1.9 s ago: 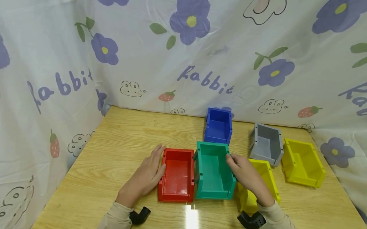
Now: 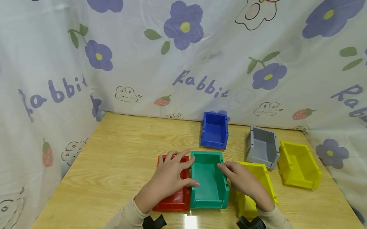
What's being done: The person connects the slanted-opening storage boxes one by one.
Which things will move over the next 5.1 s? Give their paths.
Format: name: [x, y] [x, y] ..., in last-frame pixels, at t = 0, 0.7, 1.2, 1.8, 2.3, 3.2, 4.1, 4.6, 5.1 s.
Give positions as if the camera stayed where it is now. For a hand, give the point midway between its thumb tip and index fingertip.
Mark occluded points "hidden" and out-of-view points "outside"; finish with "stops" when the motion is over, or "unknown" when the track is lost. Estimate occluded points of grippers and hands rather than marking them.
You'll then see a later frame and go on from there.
red storage box: [172, 183] [168, 182] [167, 182] [168, 180] [168, 179] [168, 179] [168, 178] [166, 179] [162, 177]
green storage box: [209, 179] [202, 182] [200, 182] [200, 183] [201, 182] [201, 182] [200, 182] [200, 183] [195, 183]
yellow storage box: [256, 190] [256, 190] [256, 190] [256, 190] [250, 188] [241, 179] [237, 182] [235, 186] [228, 188]
left hand: [192, 169] [186, 171] [184, 173] [184, 173] [186, 171] [188, 171] [192, 169] [220, 171] [213, 175]
right hand: [215, 170] [208, 173] [206, 175] [246, 161] [254, 177] [244, 162] [242, 169] stops

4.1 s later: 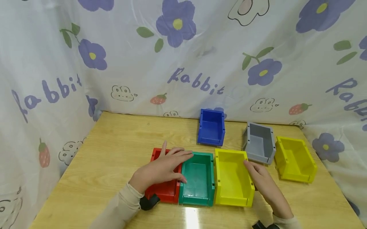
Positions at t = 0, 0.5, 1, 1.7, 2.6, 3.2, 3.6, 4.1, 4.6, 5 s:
red storage box: [165, 176] [163, 176] [158, 175] [150, 175] [144, 173] stops
green storage box: [197, 179] [197, 180] [191, 180] [183, 178] [177, 175] stops
yellow storage box: [233, 177] [231, 182] [225, 184] [217, 180] [210, 177] stops
gray storage box: [259, 143] [259, 143] [259, 143] [259, 143] [250, 155] [251, 172] [248, 173] [248, 174] [246, 175] [245, 177]
left hand: [188, 166] [216, 167] [209, 171] [201, 167] [196, 165] [195, 164] [195, 164] [222, 160] [228, 164] [227, 166]
right hand: [238, 166] [239, 169] [239, 168] [267, 141] [254, 148] [253, 156] [250, 159] [253, 164] [251, 166] [249, 168]

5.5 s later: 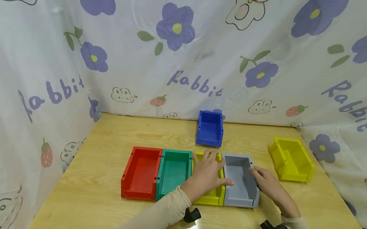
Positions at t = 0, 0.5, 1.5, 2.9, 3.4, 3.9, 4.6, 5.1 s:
red storage box: [142, 173] [142, 173] [137, 173] [125, 171] [125, 171] [125, 171] [125, 171] [118, 170]
green storage box: [175, 175] [175, 175] [170, 175] [157, 173] [157, 173] [157, 173] [157, 173] [151, 173]
yellow storage box: [208, 179] [208, 179] [202, 177] [190, 176] [190, 176] [190, 176] [190, 176] [183, 175]
gray storage box: [241, 180] [240, 180] [235, 179] [222, 178] [222, 178] [222, 178] [222, 178] [216, 180]
blue storage box: [210, 129] [210, 129] [210, 129] [267, 155] [262, 173] [259, 175] [257, 177] [248, 182]
left hand: [224, 168] [223, 169] [217, 166] [208, 162] [205, 162] [209, 162] [241, 168] [233, 175]
right hand: [244, 170] [240, 167] [220, 129] [268, 144] [264, 159] [260, 161] [260, 161] [250, 170]

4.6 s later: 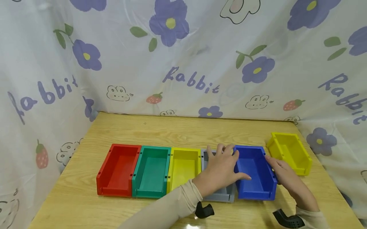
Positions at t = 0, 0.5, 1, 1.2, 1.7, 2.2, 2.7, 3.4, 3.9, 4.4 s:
red storage box: [119, 170] [115, 170] [114, 169] [114, 168] [111, 166] [107, 163] stops
green storage box: [152, 172] [148, 172] [148, 170] [147, 169] [143, 166] [139, 164] stops
yellow storage box: [185, 173] [181, 173] [180, 169] [179, 168] [175, 165] [170, 165] stops
gray storage box: [218, 176] [213, 176] [213, 170] [211, 167] [207, 164] [202, 166] stops
blue storage box: [255, 172] [245, 178] [243, 171] [241, 167] [237, 164] [233, 167] stops
yellow storage box: [289, 153] [289, 153] [289, 153] [285, 154] [277, 159] [271, 161] [269, 160] [269, 160] [267, 162] hidden
left hand: [239, 164] [230, 171] [227, 162] [225, 158] [219, 155] [216, 156] [216, 156] [249, 148] [249, 153] unknown
right hand: [257, 157] [248, 166] [298, 142] [291, 145] [277, 146] [270, 149] [267, 147] [265, 146] [264, 149] unknown

